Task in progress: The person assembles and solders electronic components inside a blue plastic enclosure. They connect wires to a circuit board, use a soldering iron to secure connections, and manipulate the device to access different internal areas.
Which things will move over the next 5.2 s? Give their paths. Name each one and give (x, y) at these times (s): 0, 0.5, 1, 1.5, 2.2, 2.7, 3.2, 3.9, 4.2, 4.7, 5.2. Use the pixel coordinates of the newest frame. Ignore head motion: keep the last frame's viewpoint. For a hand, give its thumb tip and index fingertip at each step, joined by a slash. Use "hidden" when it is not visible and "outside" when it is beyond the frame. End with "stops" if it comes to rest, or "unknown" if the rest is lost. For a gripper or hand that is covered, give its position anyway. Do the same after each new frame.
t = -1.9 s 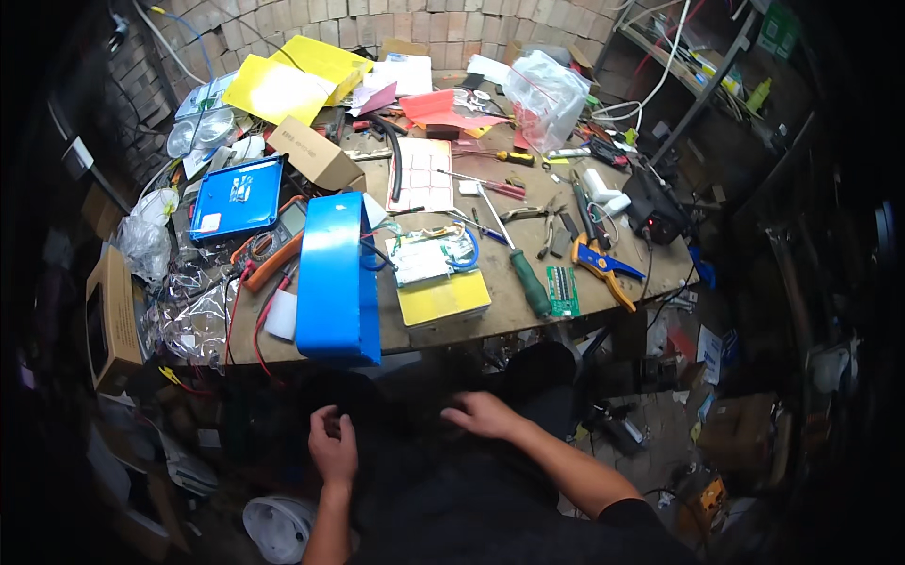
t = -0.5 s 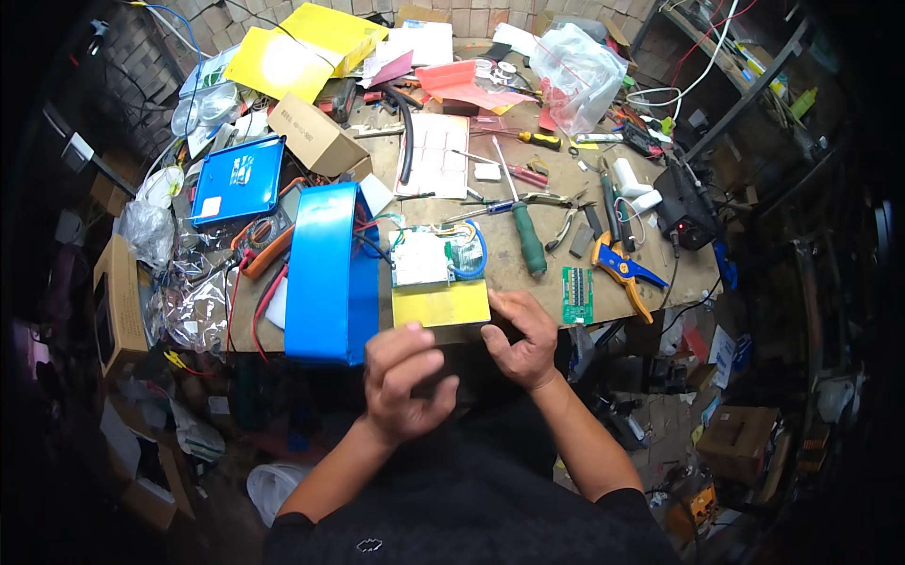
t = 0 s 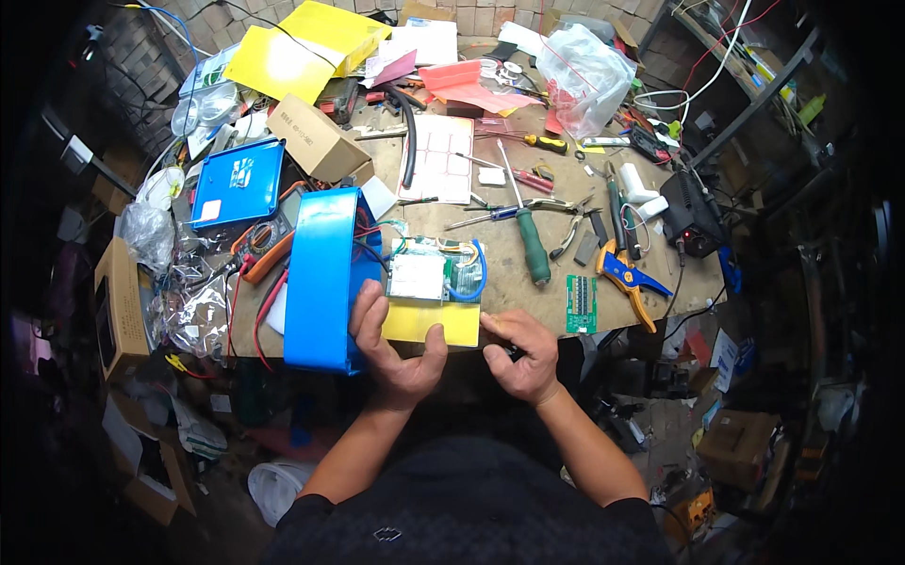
short multicolored wire harness: (455, 247) (448, 245) (448, 225) (443, 243) (422, 244) (419, 244) hidden hidden hidden hidden hidden
left hand: (436, 327)/(385, 300) (447, 328)/(414, 315) (445, 328)/(415, 312) (448, 328)/(419, 313) (452, 327)/(427, 314) (452, 326)/(429, 313) (445, 324)/(442, 316) (448, 336)/(439, 315) (455, 347)/(439, 266) (430, 269)/(414, 227) (426, 286)/(413, 245)
right hand: (487, 346)/(485, 317) (482, 268)/(477, 245) (467, 197)/(465, 197) (461, 255)/(451, 233) (463, 249)/(457, 235) (456, 245)/(459, 233) (451, 216)/(459, 227) (448, 226)/(456, 236) (441, 222)/(449, 234) (435, 222)/(440, 235) (440, 239)/(447, 236)

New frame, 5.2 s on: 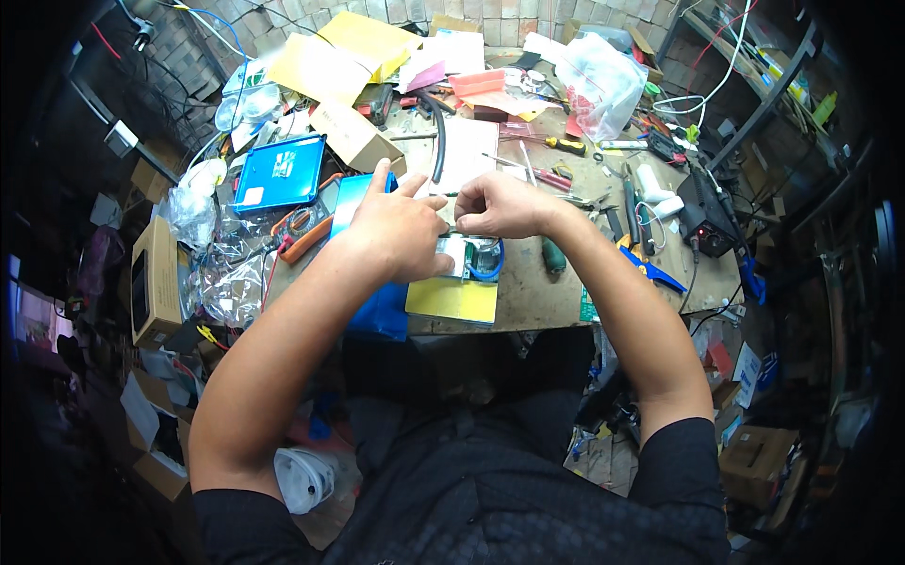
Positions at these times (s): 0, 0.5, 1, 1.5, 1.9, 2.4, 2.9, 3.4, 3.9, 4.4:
left hand: (448, 268)/(438, 233) (407, 225)/(426, 223) (395, 219)/(422, 223) (388, 219)/(418, 223) (386, 222)/(416, 226) (392, 221)/(420, 228) stops
right hand: (463, 228)/(469, 226) (449, 231)/(449, 221) (432, 214)/(448, 205) (439, 198)/(436, 201) (425, 193)/(436, 186) (443, 201)/(447, 192) (458, 204)/(461, 210) (452, 204)/(462, 216) (458, 199)/(466, 215) (449, 208)/(461, 210)

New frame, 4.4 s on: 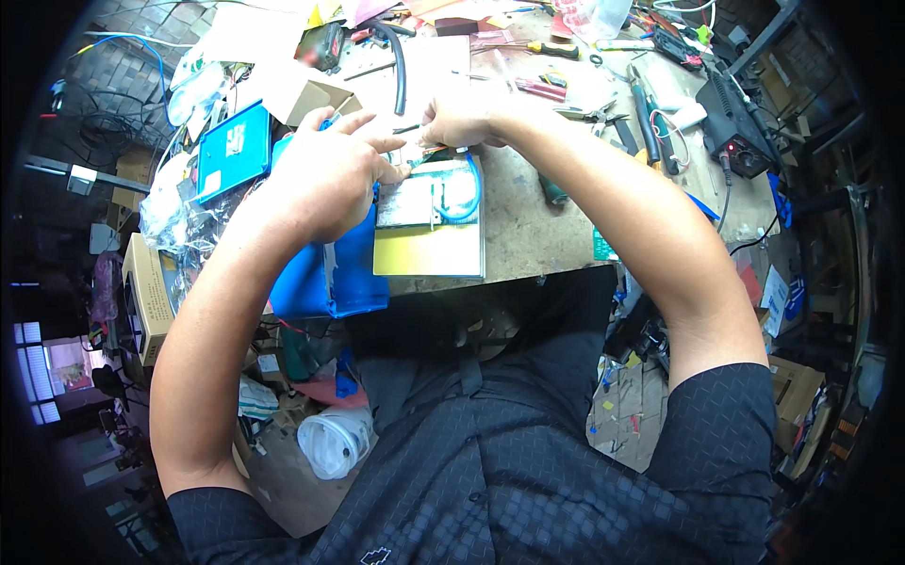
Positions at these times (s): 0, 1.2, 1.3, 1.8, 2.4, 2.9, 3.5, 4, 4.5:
blue plastic enclosure: (330, 253) (330, 253) (330, 253) (330, 253) (323, 239) (317, 279) (330, 316) stops
yellow battery pack with circuit board: (428, 218) (433, 217) (432, 219) (433, 216) (440, 227) (433, 246) (430, 251) (417, 271) (413, 273)
left hand: (352, 177)/(389, 176) (481, 316)/(382, 250) (467, 290)/(364, 240) (419, 255)/(378, 215) (412, 285)/(383, 247) (408, 392)/(386, 355) (333, 299)/(277, 244) (321, 309)/(273, 276) (390, 291)/(382, 283)
right hand: (421, 142)/(438, 141) (444, 241)/(473, 179) (447, 242)/(473, 179) (444, 246)/(473, 169) (475, 272)/(499, 191) (478, 285)/(496, 202) (485, 284)/(494, 197) (501, 311)/(493, 238) (443, 296)/(436, 278)

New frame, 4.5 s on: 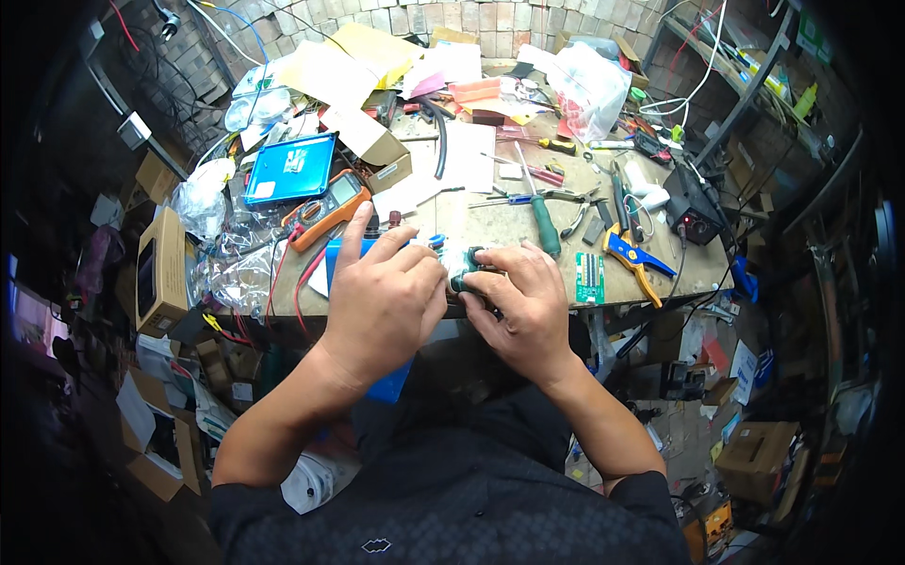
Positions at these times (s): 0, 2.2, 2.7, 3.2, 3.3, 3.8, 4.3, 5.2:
short multicolored wire harness: (477, 306) (477, 306) (477, 306) (456, 294) (457, 295) (463, 285) (483, 232) (465, 220)
strip of translucent white tape: (452, 260) (455, 227) (453, 214) (453, 214) (453, 214) (453, 214) hidden hidden
left hand: (439, 284)/(435, 276) (457, 213)/(456, 211) (440, 146)/(449, 145) (434, 283)/(438, 268) (437, 284)/(441, 268) (440, 282)/(439, 266) (455, 239)/(441, 234) (435, 218)/(423, 208)
right hand: (474, 298)/(475, 279) (477, 308)/(470, 290) (500, 313)/(505, 287) (477, 323)/(490, 317) (476, 321)/(487, 321) (480, 274)/(473, 302) (522, 207)/(506, 225) (538, 305)/(527, 309)

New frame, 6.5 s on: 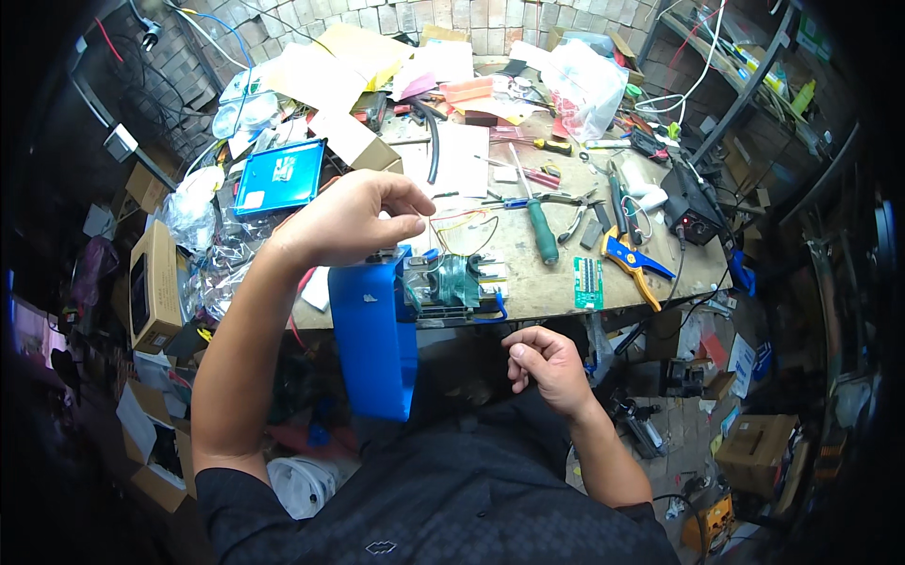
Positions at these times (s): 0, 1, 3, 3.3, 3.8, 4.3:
left hand: (421, 226)/(424, 214) (279, 341)/(301, 358) (327, 341)/(330, 349) (325, 341)/(330, 348) stops
right hand: (514, 349)/(504, 345) (528, 350)/(519, 359) (539, 357)/(529, 358) (538, 357)/(528, 358) (538, 356)/(528, 358) (530, 359)/(521, 358)

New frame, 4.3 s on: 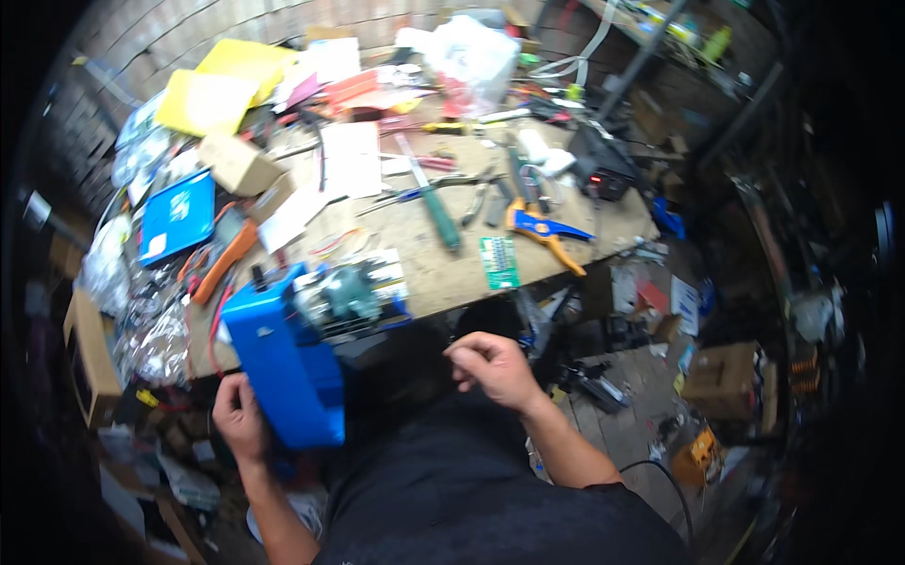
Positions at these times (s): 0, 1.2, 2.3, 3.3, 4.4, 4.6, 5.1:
long red, white and black wire harness: hidden hidden hidden hidden (530, 301) (527, 369) (502, 381)
left hand: (244, 378)/(254, 383) (243, 379)/(257, 385) (255, 378)/(261, 379) (246, 377)/(255, 381) (504, 398)/(502, 367) (497, 360)/(477, 327) (488, 342)/(498, 339)
right hand: (456, 352)/(447, 353) (456, 353)/(447, 355) (460, 350)/(451, 353) (562, 241)/(562, 232) (601, 279)/(579, 276) (600, 324)/(579, 332) (551, 365)/(530, 354)

